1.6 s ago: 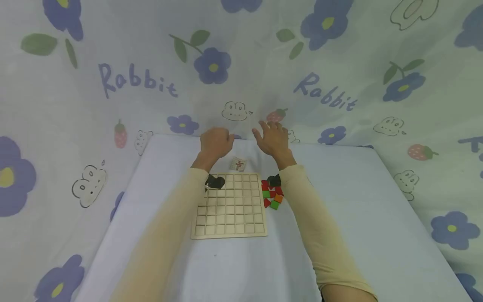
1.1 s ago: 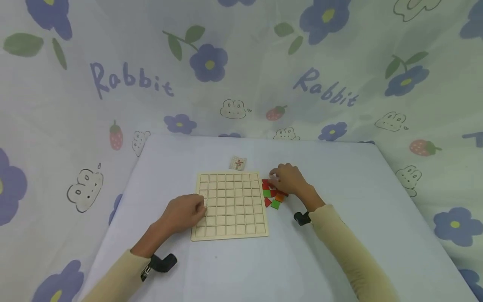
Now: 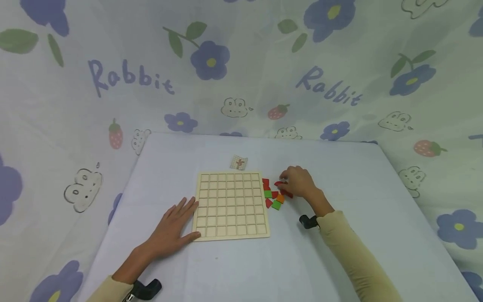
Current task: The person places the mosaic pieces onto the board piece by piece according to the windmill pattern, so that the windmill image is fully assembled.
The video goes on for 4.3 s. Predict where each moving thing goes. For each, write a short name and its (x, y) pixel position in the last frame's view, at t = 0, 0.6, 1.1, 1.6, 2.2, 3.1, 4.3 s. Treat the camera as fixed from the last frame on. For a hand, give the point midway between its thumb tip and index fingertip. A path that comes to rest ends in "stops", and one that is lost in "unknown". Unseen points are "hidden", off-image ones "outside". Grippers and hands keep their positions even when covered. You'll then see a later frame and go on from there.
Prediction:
red quarter-circle tile: (278, 184) (275, 182) (249, 183) (232, 184) stops
right hand: (274, 185) (270, 185) (246, 183) (228, 184) (224, 188) (255, 184) (279, 188)

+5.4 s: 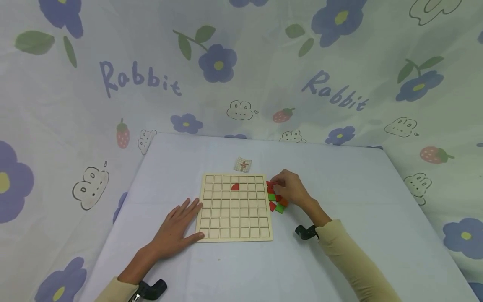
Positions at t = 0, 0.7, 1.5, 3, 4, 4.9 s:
red quarter-circle tile: (271, 184) (243, 187) (236, 194) stops
red quarter-circle tile: (270, 184) (270, 184) (270, 184) hidden (268, 183) (242, 187)
right hand: (268, 186) (240, 189) (230, 195) (254, 186) (266, 188) (244, 185)

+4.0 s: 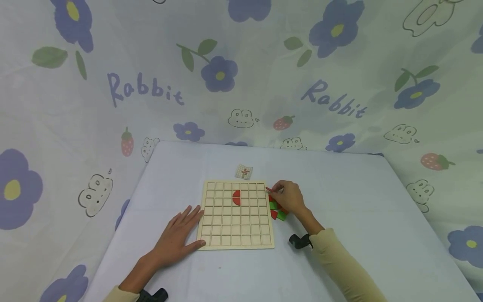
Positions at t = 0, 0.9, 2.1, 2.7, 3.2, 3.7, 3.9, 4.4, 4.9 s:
red quarter-circle tile: (269, 190) (243, 193) (252, 188) (246, 196) (244, 202) stops
right hand: (267, 194) (246, 191) (246, 190) (241, 196) (239, 202) (253, 197) (260, 202) (268, 203) (266, 196)

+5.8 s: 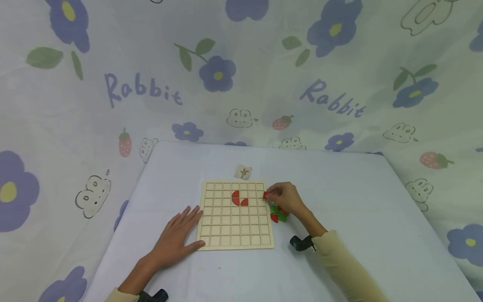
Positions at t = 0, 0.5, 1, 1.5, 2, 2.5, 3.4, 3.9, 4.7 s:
red quarter-circle tile: (266, 195) (253, 199) stops
red quarter-circle tile: (274, 218) (274, 218) (274, 218) (274, 218) (274, 218) (277, 223) (290, 256) (288, 251) (265, 203)
right hand: (263, 197) (248, 199) (247, 203) (263, 206) (273, 215) (271, 228) (274, 250) (276, 259) (261, 205)

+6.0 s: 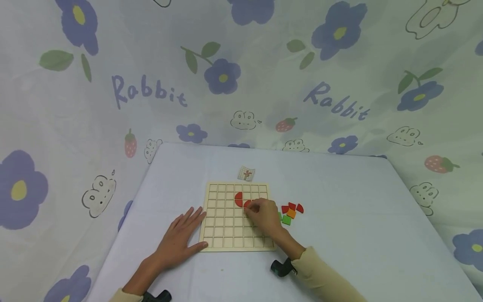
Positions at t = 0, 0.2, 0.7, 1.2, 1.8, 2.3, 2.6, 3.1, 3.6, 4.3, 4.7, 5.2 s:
red quarter-circle tile: (300, 208) (300, 208) (300, 208) (300, 208) (300, 208) (300, 208) (303, 206) (287, 201) (260, 219) (249, 221) stops
right hand: (241, 211) (242, 211) (242, 216) (246, 215) (284, 209) (296, 212) (296, 210) (284, 204) (257, 222) (243, 222) stops

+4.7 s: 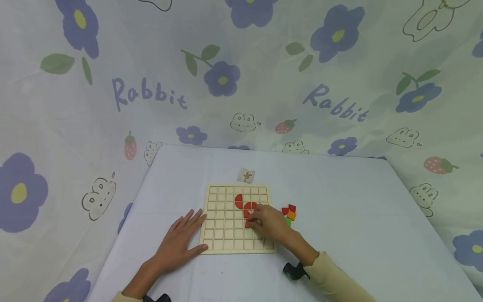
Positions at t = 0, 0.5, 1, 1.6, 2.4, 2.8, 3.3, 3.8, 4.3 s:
red quarter-circle tile: (285, 211) (285, 211) (285, 211) (285, 212) (289, 212) (273, 205) (259, 195) (245, 202) (239, 212)
right hand: (243, 226) (243, 225) (244, 224) (274, 214) (282, 218) (268, 207) (253, 197) (241, 203) (234, 211)

